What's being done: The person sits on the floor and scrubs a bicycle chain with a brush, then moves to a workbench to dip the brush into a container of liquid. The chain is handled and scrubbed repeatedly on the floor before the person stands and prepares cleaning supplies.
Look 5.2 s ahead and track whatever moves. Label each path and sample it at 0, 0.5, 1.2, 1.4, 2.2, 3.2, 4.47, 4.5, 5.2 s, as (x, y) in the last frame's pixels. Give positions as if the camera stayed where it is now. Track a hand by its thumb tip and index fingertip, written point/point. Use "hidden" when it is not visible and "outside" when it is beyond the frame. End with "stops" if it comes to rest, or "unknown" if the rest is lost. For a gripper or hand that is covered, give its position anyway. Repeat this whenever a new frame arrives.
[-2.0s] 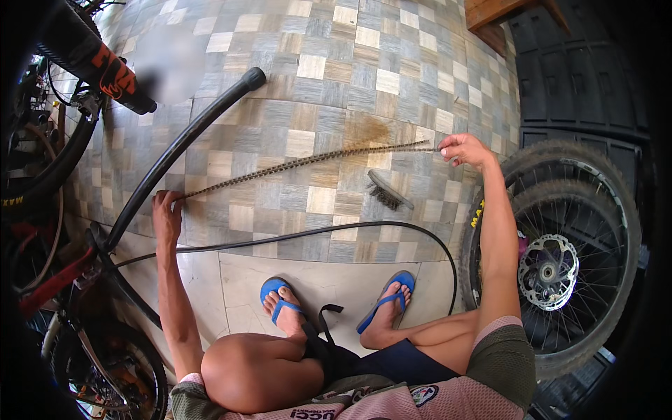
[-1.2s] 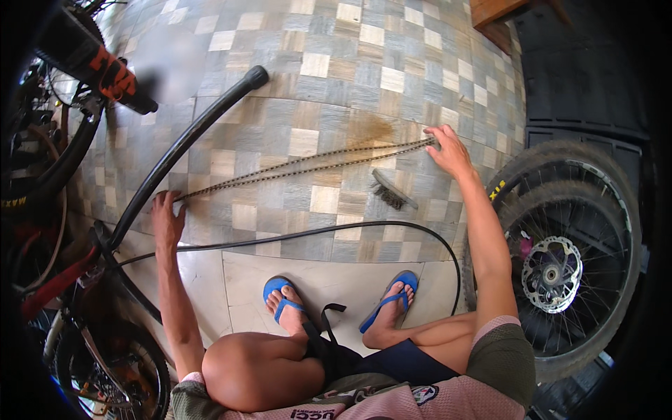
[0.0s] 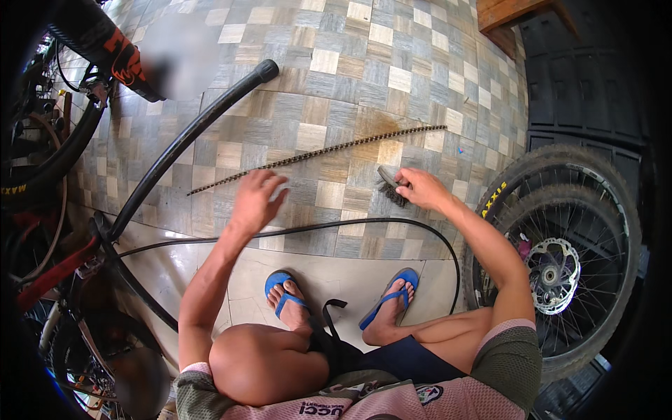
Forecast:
rusty bicycle chain: (317, 152) (317, 152) (317, 152) (331, 150) (314, 155) (318, 155) stops
gray wire scrub brush: (392, 186) (364, 209) (339, 180) (281, 165) (337, 136) (405, 138) (450, 127) (454, 125) (400, 114)
left hand: (285, 192)/(283, 181) (353, 212)/(354, 194) (271, 176)/(268, 163) (239, 182)/(233, 170) (237, 181)/(234, 176) stops
right hand: (399, 190)/(399, 181) (367, 212)/(368, 196) (348, 182)/(348, 178) (292, 168)/(282, 162) (340, 138)/(336, 138) (409, 136)/(403, 137) (435, 124)/(433, 125) (449, 120)/(448, 118) (409, 117)/(402, 110)

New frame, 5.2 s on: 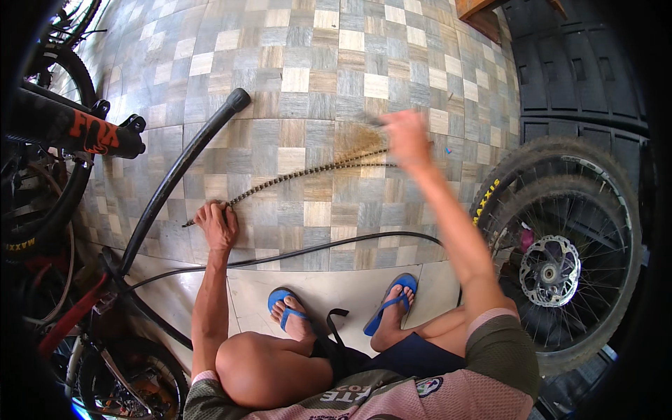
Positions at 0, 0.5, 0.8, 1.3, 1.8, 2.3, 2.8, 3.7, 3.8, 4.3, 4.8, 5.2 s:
rusty bicycle chain: (309, 172) (310, 174) (300, 176) (305, 174) (309, 173) (305, 175) (305, 177) (300, 178) (325, 172) (300, 178) (309, 175) (308, 174)
gray wire scrub brush: (380, 122) (437, 134) (309, 174) (318, 167) (359, 146) (414, 130) (449, 141) (301, 162) (272, 188) (303, 174) (391, 136) (441, 135)
right hand: (389, 124)/(382, 117) (441, 136)/(441, 134) (322, 168)/(323, 171) (338, 160)/(332, 158) (365, 146)/(363, 146) (416, 138)/(414, 132) (445, 143)/(442, 135) (315, 169)/(312, 167) (276, 190)/(276, 187) (305, 175)/(314, 178) (392, 137)/(391, 133) (445, 135)/(443, 127)

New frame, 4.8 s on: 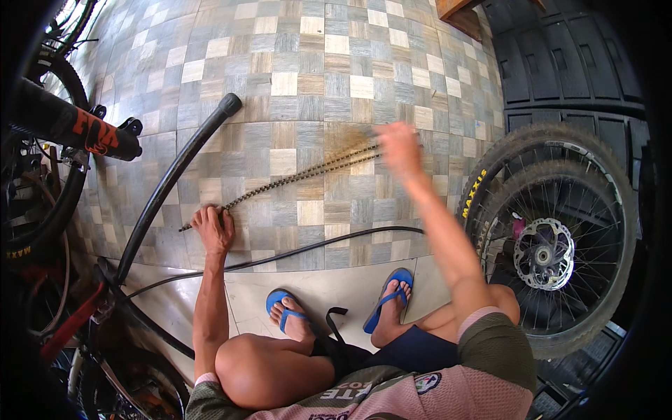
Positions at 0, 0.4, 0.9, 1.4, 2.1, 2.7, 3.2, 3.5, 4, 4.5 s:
rusty bicycle chain: (300, 176) (299, 175) (298, 175) (299, 175) (299, 173) (280, 180) (319, 201) (237, 214) (266, 176) (269, 193)
gray wire scrub brush: (378, 133) (426, 130) (432, 133) (426, 143) (438, 132) (318, 232) stops
left hand: (225, 212)/(219, 209) (225, 212)/(218, 209) (224, 212)/(218, 209) (224, 212)/(218, 209) (226, 211)/(217, 206) (188, 238)/(186, 233) (206, 225)/(173, 177) (286, 224)/(279, 192) (202, 228)/(194, 227) (189, 239)/(186, 235)
right hand: (379, 135)/(378, 131) (431, 130)/(428, 123) (439, 137)/(435, 128) (428, 143)/(429, 135) (449, 144)/(447, 136) (315, 230)/(304, 211) (211, 208)/(206, 193) (185, 241)/(173, 225) (424, 104)/(425, 97) (387, 147)/(388, 139)

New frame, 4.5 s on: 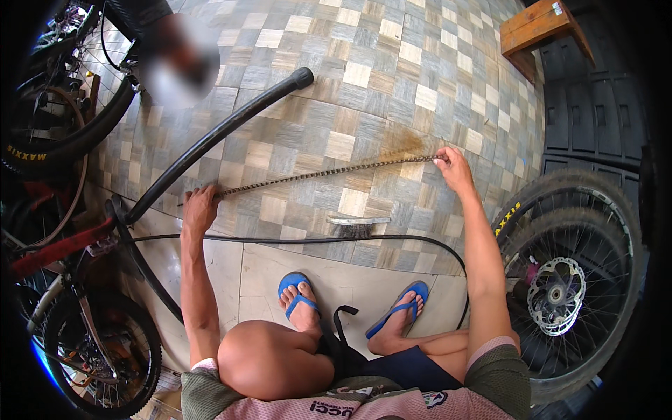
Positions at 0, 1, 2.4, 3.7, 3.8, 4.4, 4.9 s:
left hand: (217, 200)/(215, 195) (243, 192)/(241, 186) (218, 196)/(219, 191) (211, 200)/(212, 195) (206, 202)/(207, 198) (203, 212)/(202, 201) (204, 206)/(201, 192)
right hand: (435, 161)/(437, 154) (431, 160)/(432, 152) (449, 155)/(449, 150) (448, 154)/(448, 146) (448, 152)/(448, 145) (445, 153)/(444, 144) (434, 157)/(434, 148)

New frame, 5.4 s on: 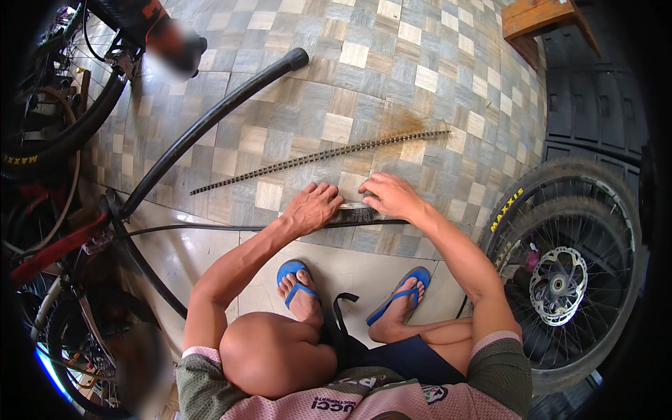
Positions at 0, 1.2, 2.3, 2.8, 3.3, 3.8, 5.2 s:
gray wire scrub brush: (352, 211) (333, 156) (349, 151) (363, 149) (407, 141) (416, 146) (414, 158)
left hand: (334, 210)/(337, 201) (293, 172)/(291, 161) (292, 175)/(290, 168) stops
right hand: (365, 200)/(363, 190) (335, 161)/(334, 156) (346, 154)/(352, 162) (366, 148)/(371, 149) (416, 144)/(412, 144) (419, 143)/(421, 154) (422, 158)/(427, 161)

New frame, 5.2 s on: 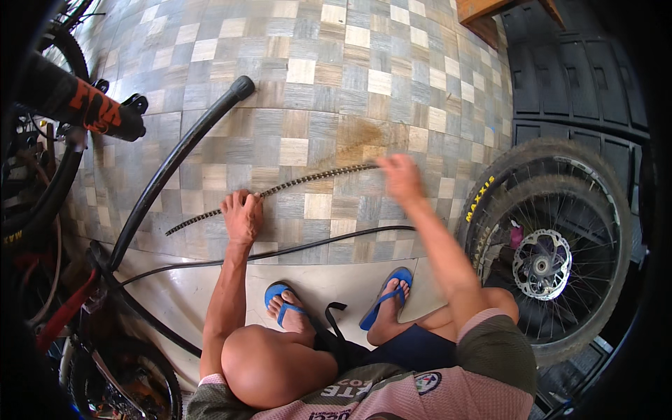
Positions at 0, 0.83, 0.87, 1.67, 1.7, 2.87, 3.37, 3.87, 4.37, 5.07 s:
gray wire scrub brush: (378, 163) (373, 171) (388, 167) (351, 152) (328, 163) (298, 179) (317, 174) (325, 167) (324, 162) (406, 125)
right hand: (386, 163)/(392, 164) (375, 172)/(384, 170) (387, 169)/(394, 166) (363, 151)/(370, 158) (344, 162)/(356, 167) (310, 171)/(325, 182) (332, 157)/(345, 170) (338, 158)/(348, 163) (328, 150)/(347, 162) (395, 126)/(404, 133)

